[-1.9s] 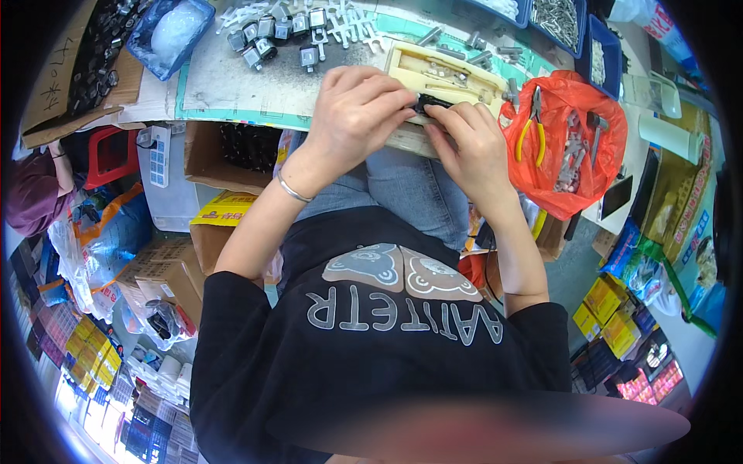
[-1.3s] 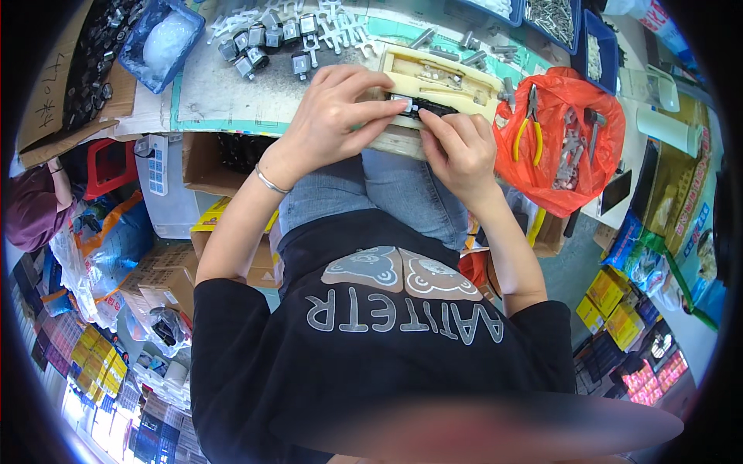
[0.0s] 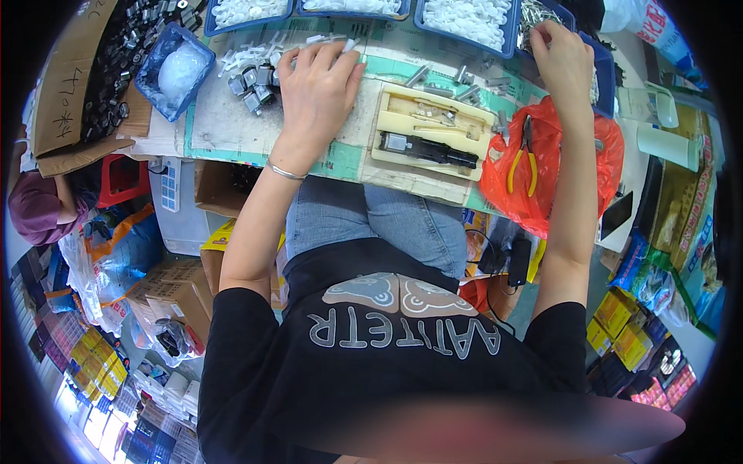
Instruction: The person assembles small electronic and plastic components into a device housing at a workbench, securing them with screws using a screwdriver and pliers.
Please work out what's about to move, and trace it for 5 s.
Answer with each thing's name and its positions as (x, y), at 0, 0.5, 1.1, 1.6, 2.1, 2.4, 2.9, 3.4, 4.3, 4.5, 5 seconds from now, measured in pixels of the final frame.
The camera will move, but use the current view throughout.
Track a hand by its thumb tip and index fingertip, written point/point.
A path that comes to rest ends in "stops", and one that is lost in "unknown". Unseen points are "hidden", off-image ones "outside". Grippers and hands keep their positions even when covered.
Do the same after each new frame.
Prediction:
thin metal pin: hidden (544, 63) (509, 80) (509, 83) (515, 82) (526, 90) (516, 115) (442, 183) (417, 144) stops
white plastic gear: hidden hidden hidden hidden hidden hidden (494, 101) (434, 180) (415, 143) stops
left hand: (359, 67)/(354, 53) (371, 58)/(369, 52) (458, 7)/(451, 7) outside outside outside (469, 86)/(488, 95) (413, 183)/(422, 176) (401, 166)/(410, 153) (417, 168)/(416, 156) (419, 77)/(411, 74)
right hand: (533, 32)/(538, 34) (547, 57)/(547, 56) (514, 83)/(523, 84) (510, 85)/(518, 86) (516, 84)/(523, 85) (528, 85)/(537, 88) (503, 117)/(528, 123) (442, 192)/(441, 179) (429, 151)/(434, 139) (464, 120)/(476, 108) (548, 44)/(548, 47)

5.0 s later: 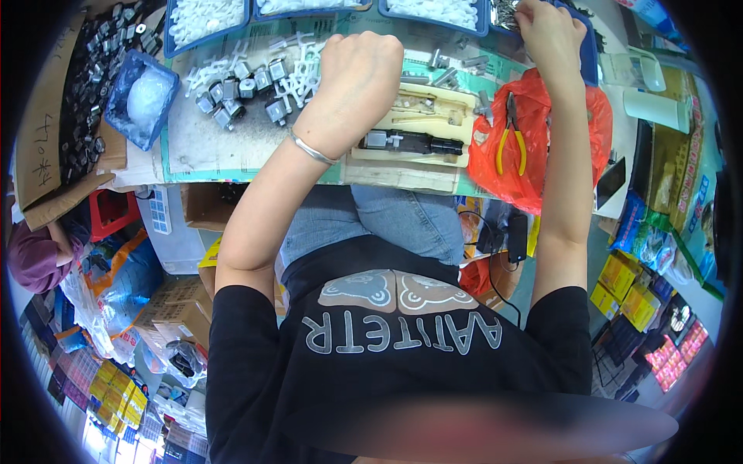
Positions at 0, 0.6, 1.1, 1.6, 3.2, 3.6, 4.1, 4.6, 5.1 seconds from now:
thin metal pin: hidden hidden (491, 33) (453, 44) (414, 158) (406, 145) stops
left hand: (392, 65)/(382, 63) (471, 80)/(467, 67) outside outside (403, 175)/(400, 132) (399, 188)/(411, 156) (386, 157)/(380, 139) (229, 25)/(221, 16) outside
right hand: (522, 16)/(523, 18) (530, 19)/(522, 14) (504, 37)/(504, 31) (469, 53)/(464, 47) (420, 170)/(420, 163) (418, 155)/(417, 147) (514, 81)/(514, 66) (520, 21)/(523, 18) (521, 19)/(524, 20)

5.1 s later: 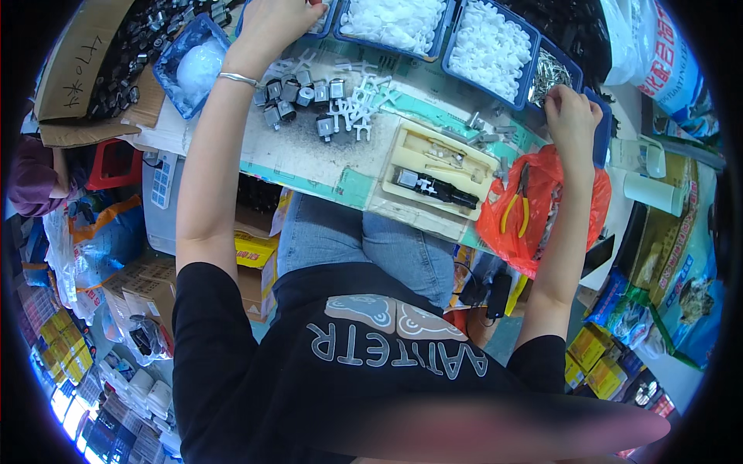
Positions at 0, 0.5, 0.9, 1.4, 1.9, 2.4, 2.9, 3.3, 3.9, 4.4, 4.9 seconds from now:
thin metal pin: hidden (557, 98) (500, 110) (490, 98) (473, 172) (460, 186) (466, 206) (462, 202) hidden hidden (439, 216)
white plastic gear: hidden hidden hidden (424, 95) (457, 166) (453, 177) (425, 179) (428, 193) (422, 185) (408, 162) (435, 215)
white plastic gear: hidden hidden hidden hidden (461, 166) (456, 180) (458, 199) (458, 196) (436, 98) hidden hidden
left hand: (319, 7)/(310, 4) outside (354, 26)/(355, 25) (406, 97)/(413, 89) (436, 160)/(458, 150) (445, 186)/(457, 155) (424, 189)/(427, 149) (422, 202)/(430, 186) (416, 197)/(420, 178) (404, 177)/(403, 143) (431, 227)/(440, 180)
right hand: (549, 99)/(552, 100) (558, 101)/(561, 96) (516, 116)/(528, 110) (497, 105)/(509, 111) (473, 183)/(501, 184) (457, 195)/(471, 198) (471, 215)/(479, 207) (468, 207)/(474, 208) (449, 116)/(456, 111) (434, 173)/(434, 159) (444, 227)/(446, 221)

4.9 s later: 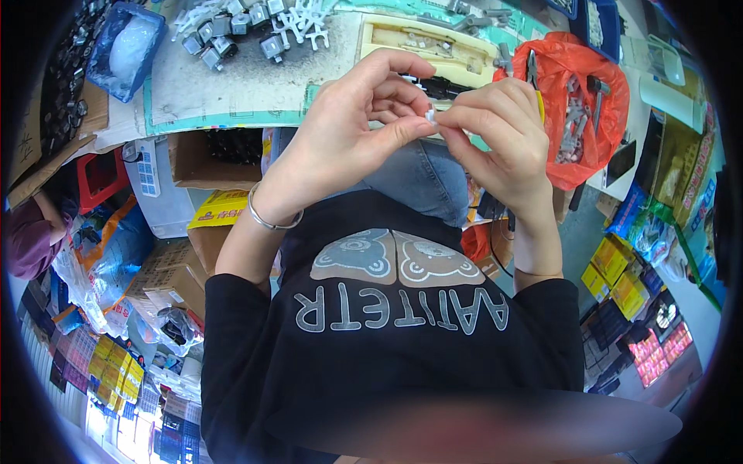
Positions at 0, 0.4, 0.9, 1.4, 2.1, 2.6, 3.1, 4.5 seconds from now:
thin metal pin: (437, 116) (435, 88) (431, 89) (432, 88) (433, 86) (429, 88) (429, 88) hidden
white plastic gear: (431, 116) (433, 88) stops
left hand: (428, 132)/(428, 72) (406, 117)/(411, 95) (400, 116)/(412, 96) (401, 109)/(417, 92) (409, 131)/(434, 105) (319, 61)/(318, 41) (325, 47)/(314, 52) (403, 134)/(425, 100)
right hand: (445, 129)/(446, 121) (445, 97)/(451, 94) (443, 94)/(449, 95) (445, 94)/(452, 92) (449, 100)/(446, 83) (510, 71)/(521, 62) (512, 60)/(516, 52) (435, 73)/(440, 70)

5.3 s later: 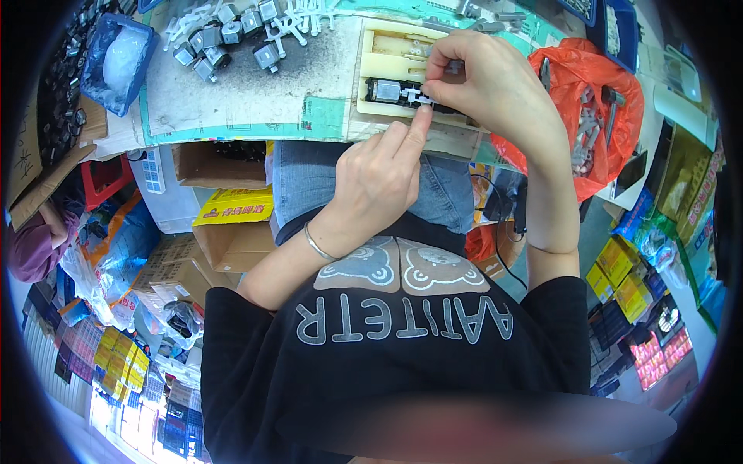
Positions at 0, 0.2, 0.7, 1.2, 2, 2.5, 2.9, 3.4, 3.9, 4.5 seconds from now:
gray plastic sleeve piece: hidden hidden (443, 94) (429, 77) (457, 72) (451, 71) (466, 51) (434, 60) (447, 103) (457, 106)
white cross-shaped plastic rod: hidden hidden (406, 91) (404, 71) hidden hidden (139, 42) (379, 52) (417, 94) (433, 96)
left hand: (409, 153)/(426, 107) (405, 150)/(421, 120) (385, 98)/(392, 73) (404, 79)/(407, 57) (106, 82)/(107, 70) (133, 51)/(135, 45) (119, 56)/(123, 41) (345, 47)/(355, 29) (403, 103)/(408, 81) (405, 120)/(419, 101)
right hand: (439, 82)/(443, 76) (435, 73)/(441, 64) (462, 88)/(450, 77) (432, 113)/(439, 63) (455, 100)/(472, 61) (447, 90)/(460, 52) (468, 79)/(483, 42) (443, 98)/(454, 49) (456, 134)/(465, 98) (463, 134)/(471, 109)

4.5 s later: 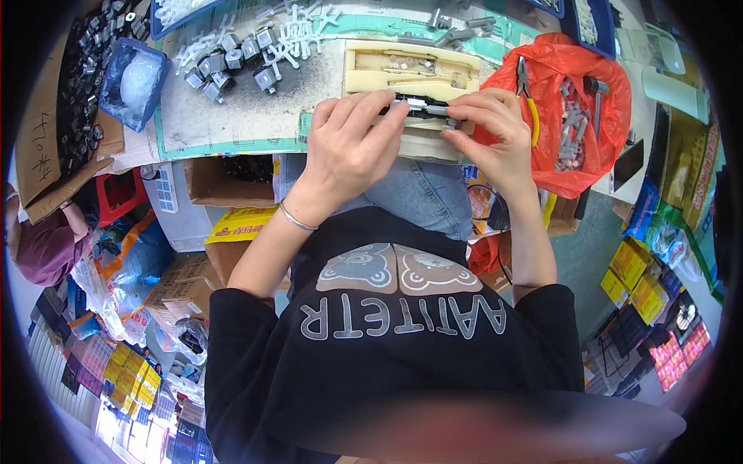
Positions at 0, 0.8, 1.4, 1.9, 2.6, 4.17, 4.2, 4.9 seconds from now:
black plastic housing cover: hidden hidden hidden outside (457, 165) (430, 107) stops
small mallet: (597, 99) (597, 99) (597, 99) (597, 99) (597, 99) (496, 113) (498, 110) (513, 119)
left hand: (391, 129)/(401, 109) outside unknown
right hand: (449, 137)/(452, 112) (512, 111)/(533, 102) (498, 110)/(517, 101) (505, 109)/(519, 99) (446, 176)/(437, 168) (504, 126)/(503, 103) (493, 128)/(492, 106) (482, 130)/(490, 90)

